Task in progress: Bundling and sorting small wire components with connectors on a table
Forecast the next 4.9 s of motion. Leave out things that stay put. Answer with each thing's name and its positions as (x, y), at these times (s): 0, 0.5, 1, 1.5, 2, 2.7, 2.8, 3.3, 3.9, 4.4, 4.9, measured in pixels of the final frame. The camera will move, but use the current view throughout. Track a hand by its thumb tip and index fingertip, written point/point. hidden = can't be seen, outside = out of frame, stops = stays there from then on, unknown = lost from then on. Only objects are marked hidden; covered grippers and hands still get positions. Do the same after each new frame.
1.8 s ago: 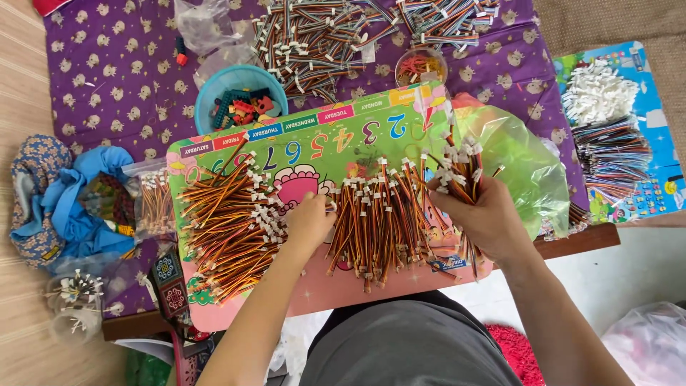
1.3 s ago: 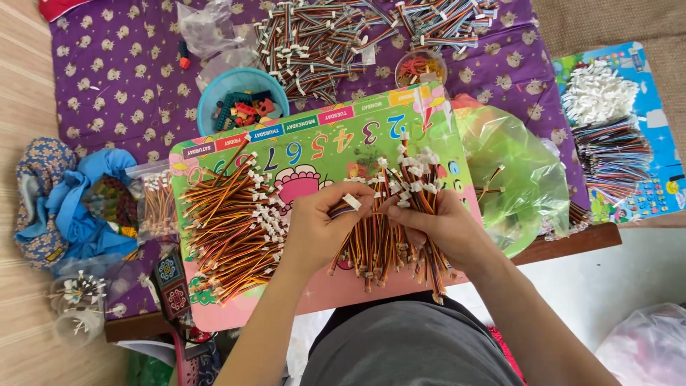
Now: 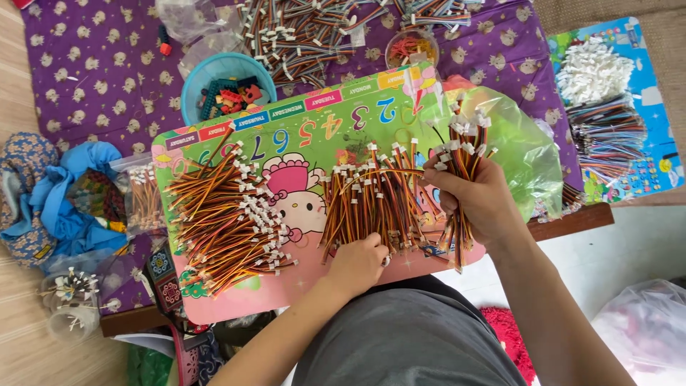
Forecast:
thick bundle of orange wires with white connectors: (462, 177) (487, 168) (499, 177) (427, 204) (446, 189) (468, 177) (464, 174) (423, 173) (420, 185) (421, 197) (430, 197)
short multicolored ribbon cable with white plug: (384, 258) (386, 256) (389, 254) (365, 213) (330, 194) (352, 149) (354, 147) (347, 150) (362, 201) (362, 213) (363, 213)
left hand: (377, 265)/(381, 262) (381, 257)/(380, 257) (388, 257)/(383, 253) (378, 216)/(385, 201) (346, 195)/(350, 185) (350, 156)/(352, 153) (349, 157)/(349, 154) (360, 164)/(365, 150) (375, 201)/(383, 173) (366, 211)/(378, 200) (389, 246)/(390, 196)
right hand: (426, 175)/(429, 168) (451, 169)/(454, 164) (461, 172)/(465, 170) (388, 215)/(396, 203) (411, 194)/(421, 195) (436, 184)/(441, 178) (433, 181)/(440, 183) (391, 174)/(400, 179) (382, 202)/(391, 193) (382, 207)/(391, 210) (393, 202)/(400, 204)

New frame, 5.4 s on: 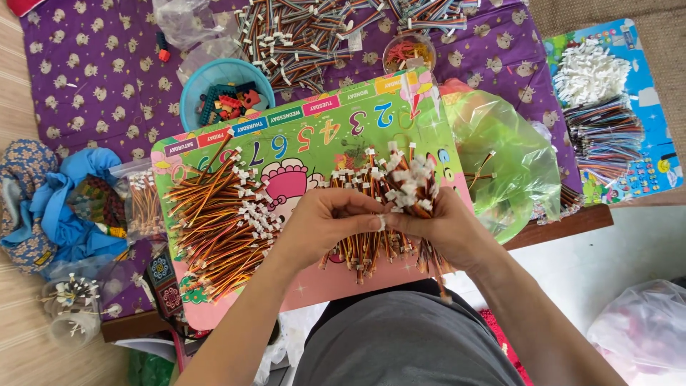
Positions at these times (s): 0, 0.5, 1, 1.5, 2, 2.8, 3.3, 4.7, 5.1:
thick bundle of orange wires with white connectors: (417, 204) (420, 213) (415, 203) (346, 215) hidden hidden hidden hidden hidden
pile of orange wires with white connectors: (370, 225) (370, 225) (370, 225) (370, 225) (370, 225) (363, 210) (368, 198) (388, 204) (388, 204)
short multicolored ribbon cable with white plug: (377, 223) (354, 195) (348, 178) (263, 200) (203, 215) hidden hidden (333, 252) (320, 209)
left hand: (385, 226)/(384, 210) (371, 199)/(373, 183) (351, 193)/(366, 171) (344, 254)/(336, 232) (208, 224)/(205, 201) (360, 225)/(329, 215) (367, 223)/(352, 221) (345, 270)/(343, 259) (321, 215)/(317, 211)
right hand: (376, 217)/(387, 213) (397, 196)/(396, 208) (393, 182)/(400, 189) (325, 230)/(330, 197) (404, 194)/(421, 177) (374, 228)/(403, 170) (382, 217)/(414, 159) (382, 220)/(379, 219) (379, 230)/(376, 227)

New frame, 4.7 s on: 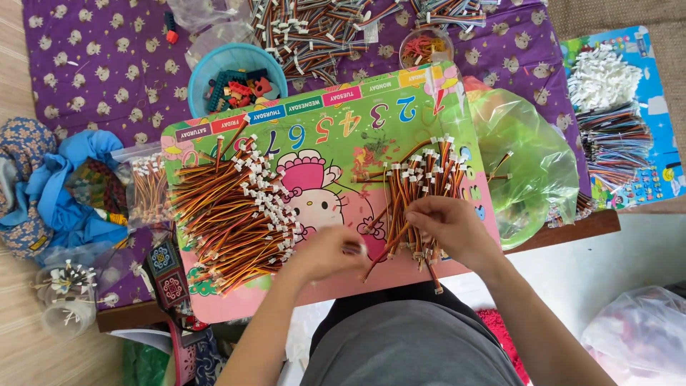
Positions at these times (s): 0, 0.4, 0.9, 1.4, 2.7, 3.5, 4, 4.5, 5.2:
short multicolored ribbon cable with white plug: (355, 248) (337, 204) (353, 208) (390, 240) (391, 247) (345, 220) (352, 222) (337, 204) (380, 204)
left hand: (368, 267)/(364, 256) (338, 209)/(334, 205) (362, 212)/(364, 199) (394, 239)/(409, 224) (390, 250)/(405, 230) (348, 225)/(347, 218) (353, 229)/(349, 225) (351, 209)/(350, 201) (390, 206)/(392, 193)
right hand: (411, 217)/(407, 215) (410, 226)/(406, 224) (403, 232)/(396, 223) (409, 236)/(412, 215) (413, 241)/(405, 235) (468, 162)/(463, 171) (381, 168)/(387, 159) (393, 169)/(394, 164) (401, 199)/(401, 192)

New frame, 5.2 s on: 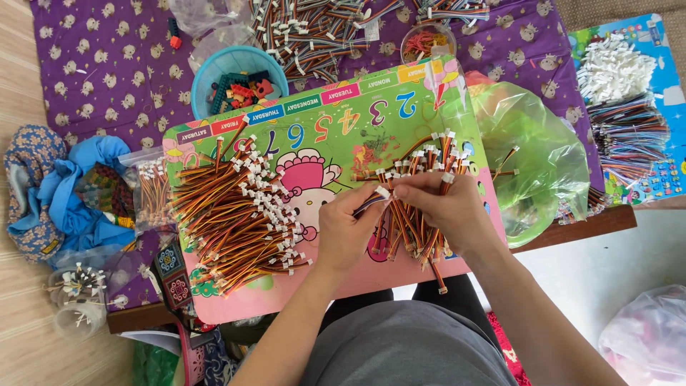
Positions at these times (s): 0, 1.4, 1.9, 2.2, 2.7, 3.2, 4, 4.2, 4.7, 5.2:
short multicolored ribbon cable with white plug: (374, 198) (392, 214) (328, 175) (334, 178) (347, 183) (364, 194) (395, 205) (401, 211) (397, 219) (395, 219)
small bunch of orange wires with white connectors: (444, 191) (437, 206) (498, 186) (472, 147) (514, 148) (553, 154) (474, 194) (468, 195) (456, 206) (460, 207)
left hand: (384, 200)/(387, 187) (399, 218)/(400, 201) (326, 178)/(331, 172) (329, 185)/(334, 176) (352, 188)/(351, 166) (382, 197)/(386, 185) (395, 204)/(408, 188) (403, 208)/(419, 194) (401, 208)/(416, 198) (412, 220)/(418, 196)
right hand: (395, 192)/(395, 186) (404, 204)/(396, 211) (472, 124)/(491, 131) (436, 138)/(445, 142) (468, 142)/(467, 141) (504, 144)/(502, 141) (429, 205)/(427, 178) (421, 209)/(420, 181) (416, 206)/(410, 206) (417, 206)/(411, 208)

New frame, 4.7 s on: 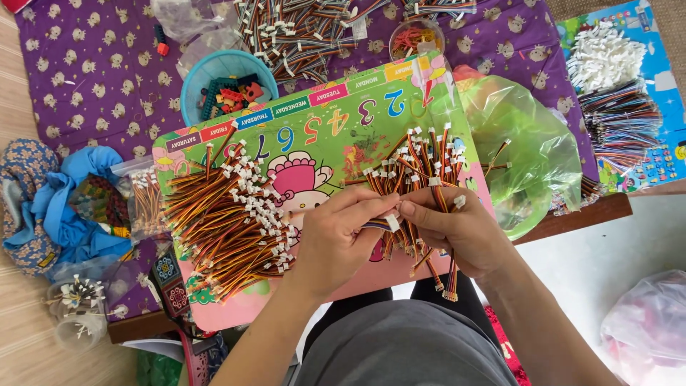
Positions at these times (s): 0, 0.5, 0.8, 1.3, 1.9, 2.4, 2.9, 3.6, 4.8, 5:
short multicolored ribbon cable with white plug: (383, 223) (381, 224) (380, 218) (355, 182) (387, 142) (317, 142) (375, 215) (386, 214) (388, 220) (385, 228)
small bunch of orange wires with white connectors: (443, 208) (446, 209) (445, 209) (470, 216) (499, 186) (516, 182) (455, 197) (457, 205) (438, 212) (437, 213)
left hand: (387, 212)/(401, 202) (398, 223)/(403, 200) (384, 218)/(391, 199) (381, 194)/(375, 168) (378, 138)/(378, 133) (332, 141)/(336, 134) (380, 199)/(388, 192) (385, 189)/(387, 192) (387, 200)/(392, 198) (391, 213)/(396, 208)
right hand: (402, 209)/(397, 209) (403, 209)/(398, 211) (400, 214)/(397, 208) (443, 192)/(436, 206) (470, 184)/(480, 186) (467, 173)/(476, 164) (404, 195)/(411, 184) (410, 192)/(416, 185) (395, 203)/(396, 201) (395, 208)/(394, 209)

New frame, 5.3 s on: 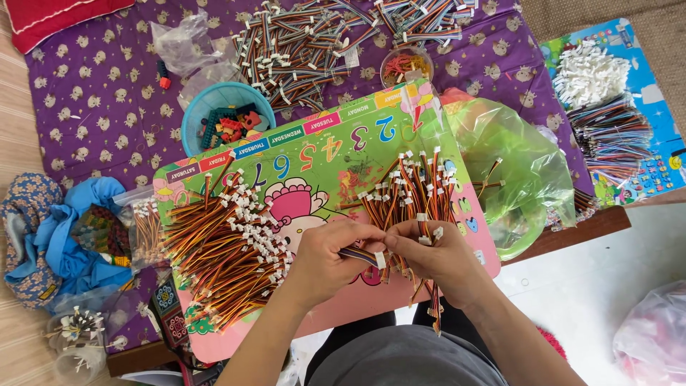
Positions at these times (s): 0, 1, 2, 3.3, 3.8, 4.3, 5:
short multicolored ribbon cable with white plug: (369, 257) (368, 269) (376, 254) (326, 193) (323, 203) (382, 243) (373, 242)
small bunch of orange wires with white connectors: (427, 238) (424, 246) (437, 257) (478, 201) (488, 191) (440, 225) (441, 227)
left hand: (381, 247)/(384, 237) (386, 254)/(389, 246) (385, 261)/(386, 247) (332, 201)/(329, 196) (342, 210)/(336, 201) (396, 245)/(395, 225) (378, 244)/(388, 228)
right hand: (387, 239)/(385, 245) (386, 248)/(384, 260) (409, 247)/(403, 256) (441, 171)/(445, 191) (442, 192)/(448, 188) (400, 236)/(394, 236) (391, 233)/(390, 226)

